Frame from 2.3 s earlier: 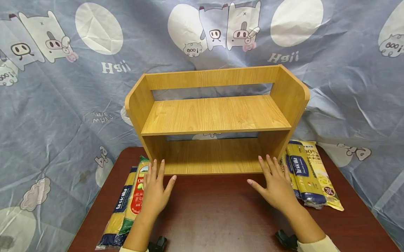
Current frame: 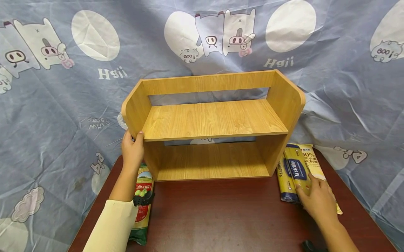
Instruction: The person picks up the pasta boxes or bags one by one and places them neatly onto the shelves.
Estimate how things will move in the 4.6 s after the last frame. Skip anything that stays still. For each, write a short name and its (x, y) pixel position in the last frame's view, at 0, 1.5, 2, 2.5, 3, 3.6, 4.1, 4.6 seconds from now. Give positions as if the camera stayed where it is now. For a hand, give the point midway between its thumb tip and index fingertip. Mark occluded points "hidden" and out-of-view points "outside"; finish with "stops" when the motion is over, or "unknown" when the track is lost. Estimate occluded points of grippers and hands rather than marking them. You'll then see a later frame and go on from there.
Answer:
right hand: (309, 180) (307, 190) (308, 188) (311, 186) stops

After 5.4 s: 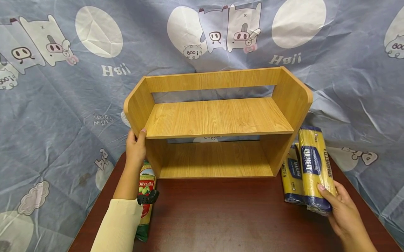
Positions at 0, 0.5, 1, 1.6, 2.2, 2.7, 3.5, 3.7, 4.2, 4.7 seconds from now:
blue and yellow La Sicilia spaghetti bag: (315, 169) (318, 164) (321, 158) (325, 154) (330, 152) (325, 150) (302, 154) (298, 155) (291, 158) (291, 158)
right hand: (327, 184) (329, 181) (331, 177) (335, 175) (338, 175) (333, 176) (316, 177) (312, 178) (306, 177) (312, 176)

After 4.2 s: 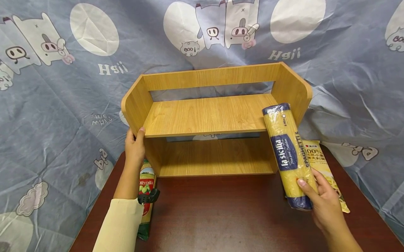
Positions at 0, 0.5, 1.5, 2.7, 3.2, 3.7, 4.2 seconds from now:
blue and yellow La Sicilia spaghetti bag: (290, 155) (291, 155) (292, 145) (286, 130) (283, 127) stops
right hand: (306, 174) (312, 173) (321, 165) (316, 150) (311, 142) (305, 143) (300, 150)

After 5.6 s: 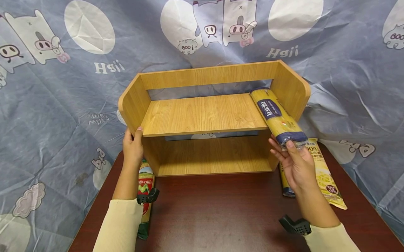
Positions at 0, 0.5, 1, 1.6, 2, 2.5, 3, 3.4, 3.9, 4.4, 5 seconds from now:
blue and yellow La Sicilia spaghetti bag: (276, 117) (274, 113) stops
right hand: (293, 136) (288, 131) (285, 129) (286, 138) (294, 144) (307, 150) (320, 158) (322, 161) (329, 169) (336, 180) (333, 184)

